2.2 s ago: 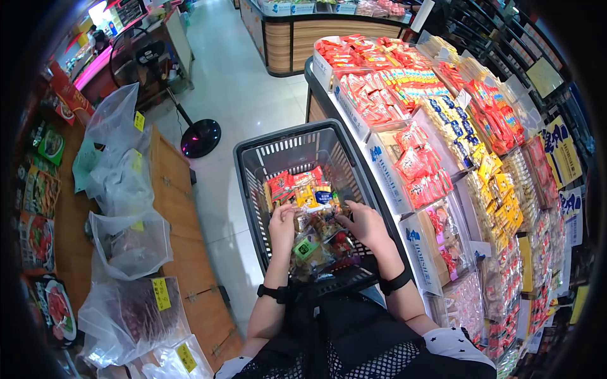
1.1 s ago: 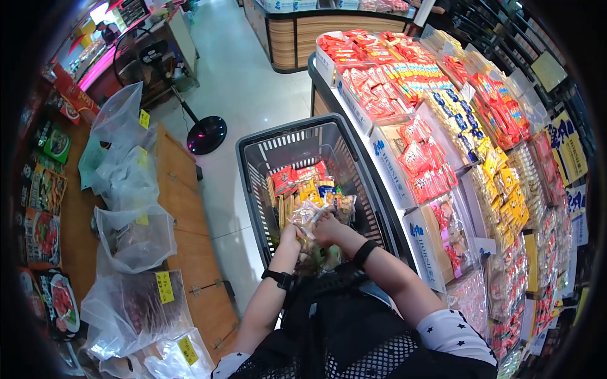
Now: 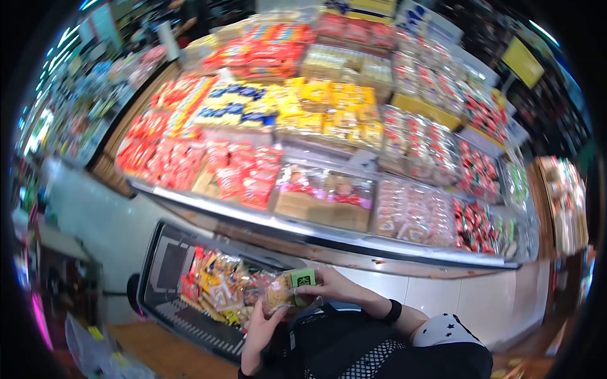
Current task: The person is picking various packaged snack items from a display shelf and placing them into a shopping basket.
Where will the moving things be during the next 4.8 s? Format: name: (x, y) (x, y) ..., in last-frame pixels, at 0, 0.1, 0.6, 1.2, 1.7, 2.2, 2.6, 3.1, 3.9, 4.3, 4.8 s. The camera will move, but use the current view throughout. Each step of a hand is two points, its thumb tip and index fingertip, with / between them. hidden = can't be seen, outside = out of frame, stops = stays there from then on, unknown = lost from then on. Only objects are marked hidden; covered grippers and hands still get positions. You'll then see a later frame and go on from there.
clear pastry packet with green label: (287, 289) (311, 282) (401, 250) (454, 248) (450, 250) (444, 249) (474, 239) (511, 245) (500, 243) (499, 249) (499, 249)
left hand: (284, 306)/(276, 290) (305, 299)/(298, 285) (406, 258)/(397, 245) (458, 254)/(450, 247) (457, 249)/(452, 241) (454, 248)/(450, 239) (490, 240)/(485, 231) (520, 246)/(522, 231) (516, 246)/(517, 231) (515, 250)/(513, 242) (466, 281)/(464, 275)
right hand: (300, 289)/(299, 277) (326, 282)/(322, 267) (418, 250)/(415, 233) (474, 244)/(470, 228) (471, 249)/(469, 238) (469, 246)/(468, 236) (499, 240)/(496, 229) (528, 246)/(530, 240) (515, 244)/(520, 232) (517, 242)/(523, 235) (499, 242)/(502, 239)

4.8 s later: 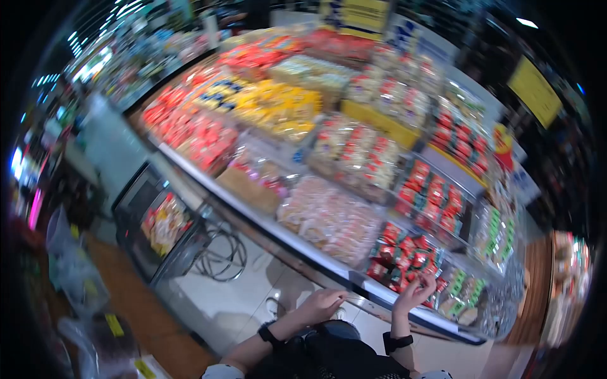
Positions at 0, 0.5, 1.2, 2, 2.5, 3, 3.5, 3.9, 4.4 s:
clear bag of colorful round snacks: hidden (171, 224) (171, 224) (162, 222) (172, 229) (161, 223) (171, 247) (256, 321) outside
left hand: (343, 299)/(346, 291) (189, 311)/(193, 308) (136, 242)/(137, 239) (133, 238)/(135, 240) (155, 231)/(158, 230) (152, 225)/(153, 227) (146, 257)/(152, 241) (237, 337)/(243, 304) outside
right hand: (418, 276)/(422, 274) (222, 271)/(218, 268) (133, 210)/(133, 209) (154, 227)/(151, 207) (164, 238)/(171, 228) (149, 225)/(157, 209) (151, 258)/(162, 243) (235, 343)/(257, 326) outside

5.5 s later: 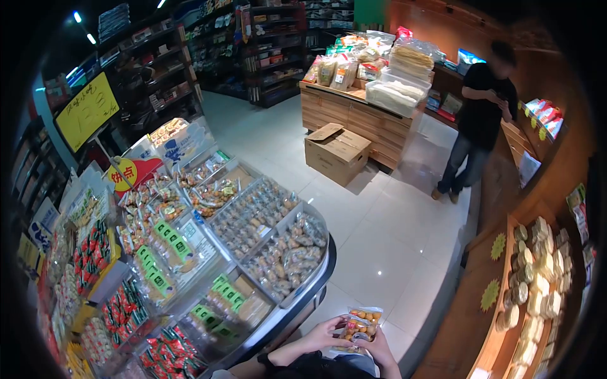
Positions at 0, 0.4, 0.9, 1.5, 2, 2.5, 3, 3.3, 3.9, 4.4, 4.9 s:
clear bag of colorful round snacks: (358, 329) (406, 240) (349, 187) (286, 179) (251, 154) (238, 180) (242, 179) (250, 188) (259, 183) stops
left hand: (349, 342)/(352, 317) (410, 241)/(396, 225) (351, 180)/(339, 179) (286, 172)/(274, 181) (252, 145)/(241, 157) (234, 175)/(232, 186) (242, 179)/(234, 188) (255, 124)/(248, 129) (316, 59)/(316, 55) (393, 97)/(394, 95) (448, 213)/(451, 219)
right hand: (353, 339)/(363, 321) (408, 244)/(407, 233) (352, 180)/(350, 179) (286, 166)/(277, 169) (253, 142)/(245, 153) (235, 168)/(233, 179) (244, 174)/(240, 179) (249, 182)/(240, 184) (277, 152)/(269, 153) (342, 173)/(339, 174) (423, 224)/(422, 229)

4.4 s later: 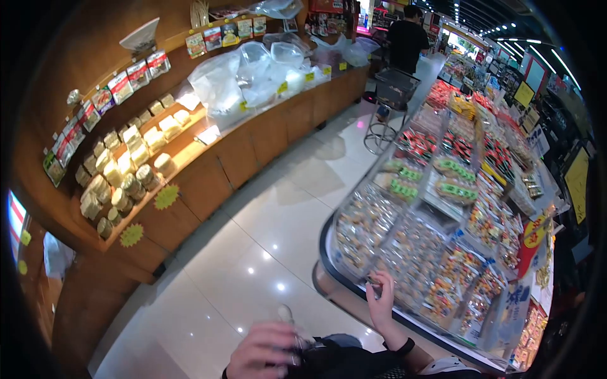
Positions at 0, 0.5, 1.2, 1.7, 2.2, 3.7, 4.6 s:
left hand: (272, 374)/(273, 368) (229, 214)/(231, 207) (278, 105)/(280, 102) (312, 79)/(315, 78) (335, 79)/(337, 80) (403, 85)/(406, 84) (401, 93)/(402, 94)
right hand: (367, 284)/(373, 276) (273, 206)/(276, 203) (304, 118)/(307, 117) (320, 101)/(325, 104) (344, 123)/(350, 129) (404, 87)/(406, 91) (402, 90)/(402, 96)

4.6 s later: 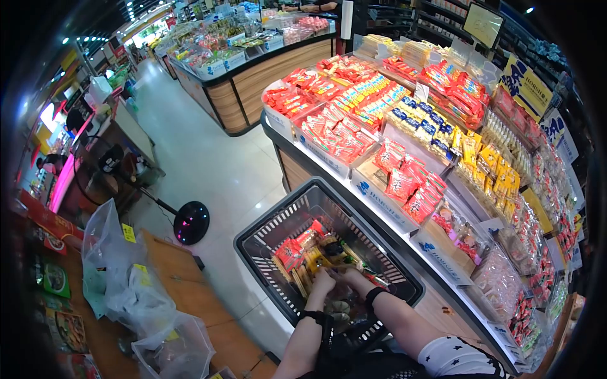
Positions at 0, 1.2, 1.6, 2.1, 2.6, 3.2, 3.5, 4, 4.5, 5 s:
pale pink clear-wrapped pastry: (336, 276) (476, 294) (497, 284) (491, 280) (488, 281) (488, 281) (485, 284) (483, 287) (483, 287) hidden
left hand: (333, 278)/(323, 268) (492, 299)/(488, 287) (509, 288)/(513, 272) (503, 284)/(509, 264) (500, 285)/(500, 272) (500, 284)/(501, 272) (496, 283)/(501, 274) (491, 290)/(498, 279) (399, 366)/(386, 360) (348, 369)/(347, 377)
right hand: (328, 274)/(337, 274) (504, 296)/(500, 287) (516, 287)/(517, 280) (509, 285)/(513, 273) (508, 285)/(514, 276) (508, 286)/(510, 283) (502, 284)/(506, 280) (497, 284)/(501, 279) (444, 334)/(442, 333) (406, 343)/(412, 340)

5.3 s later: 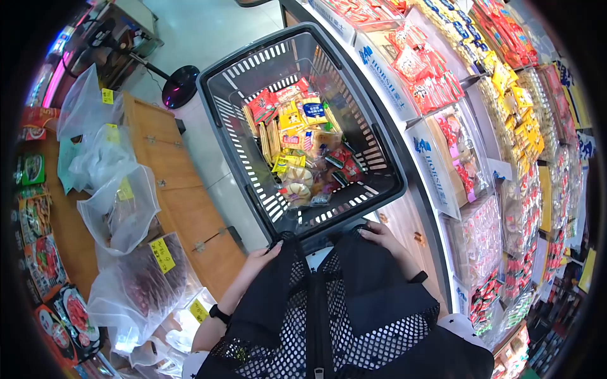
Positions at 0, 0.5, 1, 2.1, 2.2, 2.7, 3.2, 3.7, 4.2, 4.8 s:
yellow snack packets: (289, 117) (289, 117) (289, 117) (289, 117) (289, 117) (291, 120) (293, 116) (334, 105) (438, 123) (499, 97)
left hand: (281, 242)/(284, 254) (304, 250)/(301, 250) (301, 239)/(299, 235) (305, 126)/(297, 132) (301, 124)/(293, 129) (294, 127)/(282, 122) (293, 117)/(272, 103) (355, 111)/(346, 89) (471, 140)/(461, 121) (519, 101)/(512, 97)
right hand: (360, 231)/(356, 230) (376, 215)/(372, 216) (384, 207)/(383, 206) (306, 125)/(316, 124) (302, 120)/(314, 121) (293, 108)/(305, 115) (294, 112)/(308, 104) (358, 99)/(357, 74) (477, 124)/(473, 104) (529, 115)/(532, 112)

